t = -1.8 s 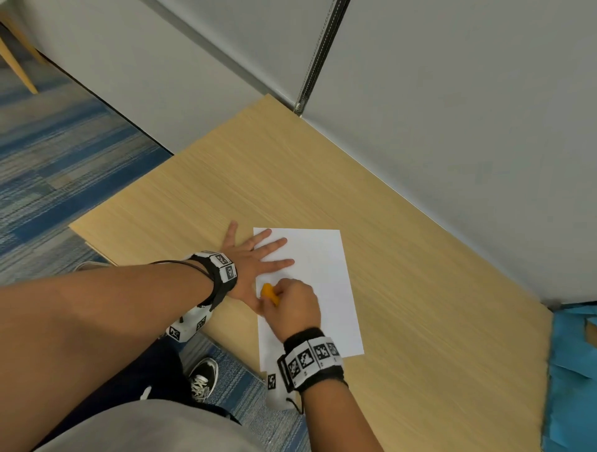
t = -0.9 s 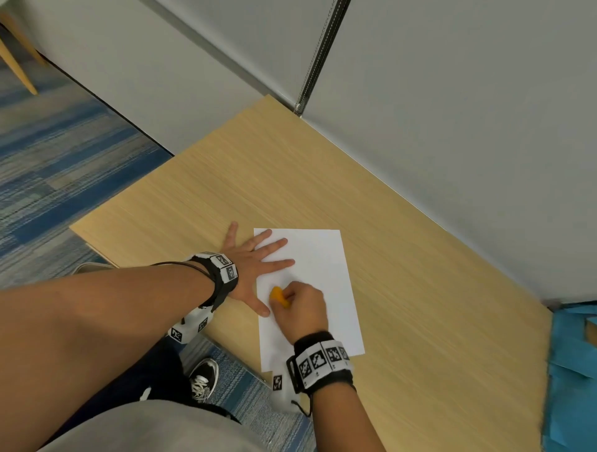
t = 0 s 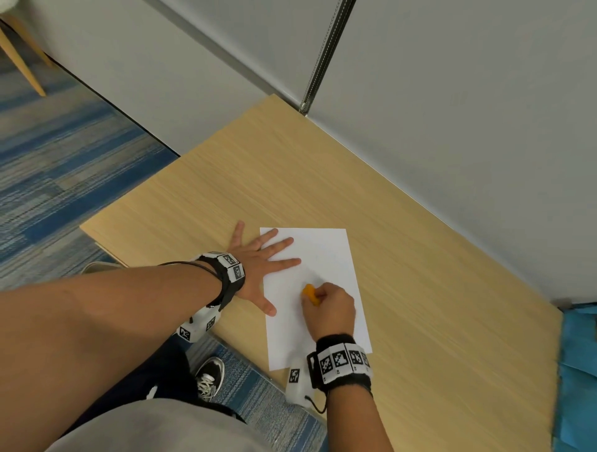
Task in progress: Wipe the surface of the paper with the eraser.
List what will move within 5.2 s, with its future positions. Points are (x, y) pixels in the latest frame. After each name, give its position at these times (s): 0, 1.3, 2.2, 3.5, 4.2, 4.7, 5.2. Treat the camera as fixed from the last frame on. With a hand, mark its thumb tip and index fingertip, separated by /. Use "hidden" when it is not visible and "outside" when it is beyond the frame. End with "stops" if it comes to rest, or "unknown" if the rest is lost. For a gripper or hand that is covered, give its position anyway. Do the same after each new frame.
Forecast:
orange eraser: (311, 294) (312, 285) (307, 287) (287, 301) (281, 295) (310, 285) (290, 292)
white sheet of paper: (312, 284) (307, 295) (311, 290) (294, 288) (295, 285) (294, 287) (296, 282)
right hand: (306, 286)/(310, 302) (308, 279)/(309, 293) (304, 280)/(307, 298) (283, 295)/(290, 304) (276, 290)/(286, 294) (303, 280)/(311, 288) (283, 290)/(292, 297)

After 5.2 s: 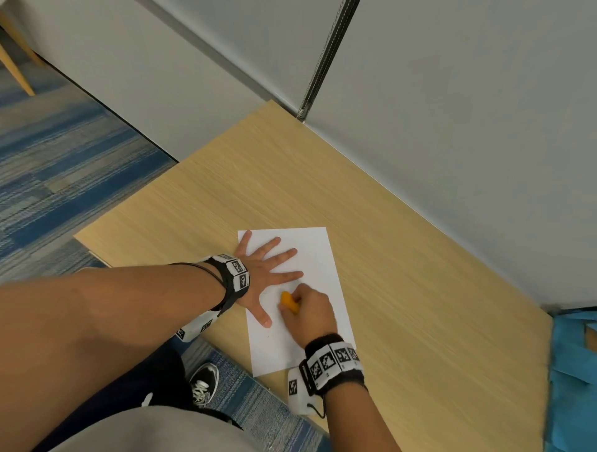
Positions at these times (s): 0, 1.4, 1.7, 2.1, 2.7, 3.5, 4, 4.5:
orange eraser: (289, 301) (315, 278) (314, 278) (306, 278) (314, 279) (310, 283) (293, 295) (303, 293)
right hand: (283, 299)/(292, 306) (310, 274)/(315, 286) (307, 274)/(313, 286) (302, 275)/(308, 285) (308, 274)/(314, 286) (306, 279)/(312, 291) (288, 292)/(297, 304) (298, 289)/(304, 302)

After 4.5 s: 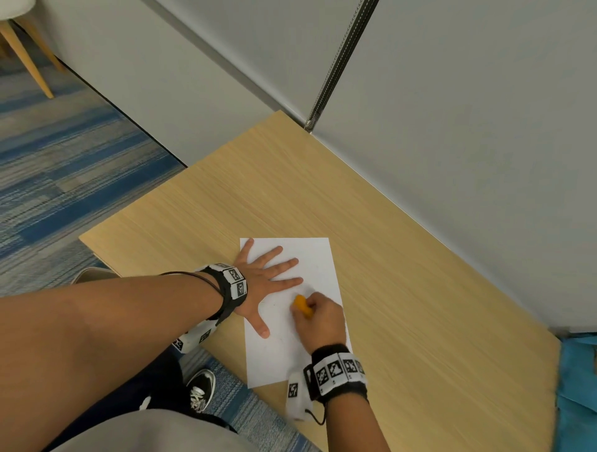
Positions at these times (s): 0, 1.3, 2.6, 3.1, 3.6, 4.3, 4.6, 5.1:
orange eraser: (302, 305) (298, 307) (308, 305) (326, 329) (304, 322) (278, 318) (274, 319) (302, 304)
white sheet of paper: (290, 306) (289, 307) (290, 306) (290, 309) (266, 313) stops
right hand: (297, 300)/(303, 314) (293, 303)/(300, 317) (301, 302)/(308, 316) (318, 326)/(320, 328) (297, 321)/(299, 326) (272, 316)/(284, 321) (269, 316)/(280, 322) (296, 300)/(304, 311)

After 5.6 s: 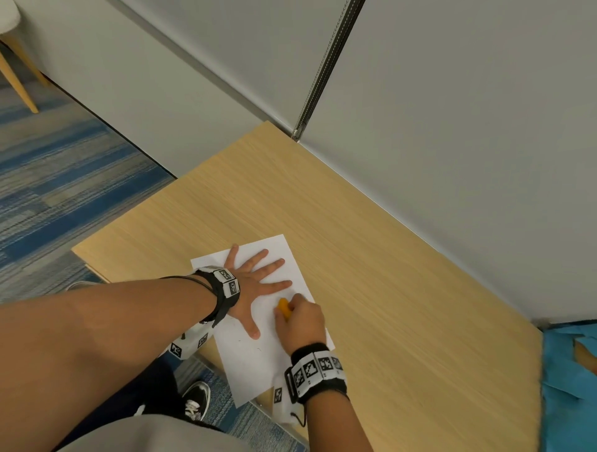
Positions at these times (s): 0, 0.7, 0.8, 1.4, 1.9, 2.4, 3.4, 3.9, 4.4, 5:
orange eraser: (285, 308) (281, 309) (275, 316) (283, 302) (283, 305) (294, 297) (296, 292) (269, 309) (277, 312) (286, 310)
right hand: (278, 304)/(287, 314) (276, 306)/(285, 316) (269, 313)/(280, 322) (276, 300)/(284, 308) (277, 302)/(287, 311) (288, 294)/(295, 304) (289, 290)/(296, 299) (265, 307)/(271, 310) (271, 308)/(280, 316) (279, 306)/(288, 317)

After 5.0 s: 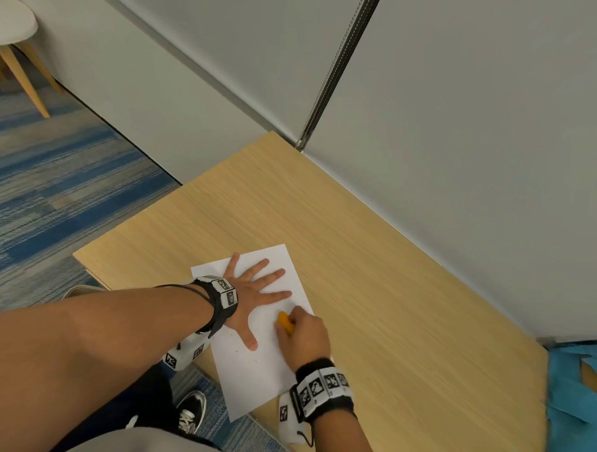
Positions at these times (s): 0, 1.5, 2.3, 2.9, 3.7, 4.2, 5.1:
orange eraser: (285, 322) (302, 331) (283, 333) (294, 321) (282, 330) (298, 316) (282, 325)
white sheet of paper: (259, 326) (251, 318) stops
left hand: (252, 349)/(287, 289) (271, 346)/(297, 287) (249, 358)/(298, 296) stops
right hand: (278, 318)/(287, 329) (293, 330)/(299, 337) (276, 332)/(284, 342) (288, 317)/(296, 328) (275, 328)/(284, 337) (293, 313)/(299, 326) (275, 322)/(282, 332)

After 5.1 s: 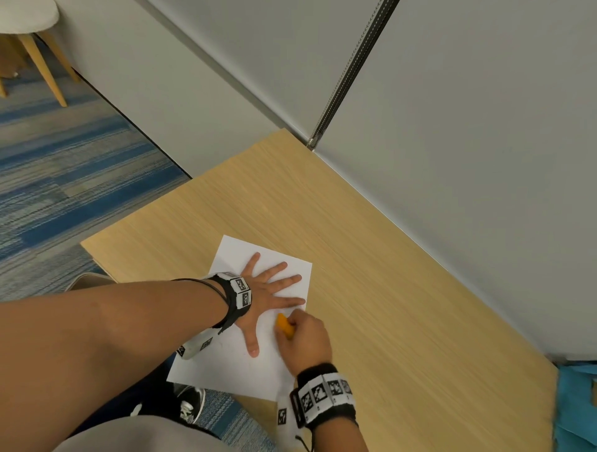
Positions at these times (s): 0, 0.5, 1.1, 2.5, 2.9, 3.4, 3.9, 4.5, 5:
orange eraser: (285, 325) (276, 336) (300, 316) (308, 315) (308, 319) (309, 315) (310, 314) (309, 314) (286, 333)
left hand: (252, 357)/(302, 296) (253, 358)/(302, 296) (252, 358)/(303, 297) (252, 357)/(303, 294) (253, 358)/(302, 294) (253, 354)/(302, 297) (273, 381)/(299, 332) (263, 350)/(292, 295) (263, 353)/(292, 297)
right hand: (278, 322)/(284, 333) (270, 332)/(279, 342) (295, 313)/(299, 321) (301, 312)/(304, 324) (303, 316)/(302, 329) (305, 312)/(302, 323) (305, 310)/(302, 321) (307, 309)/(305, 314) (282, 329)/(290, 344)

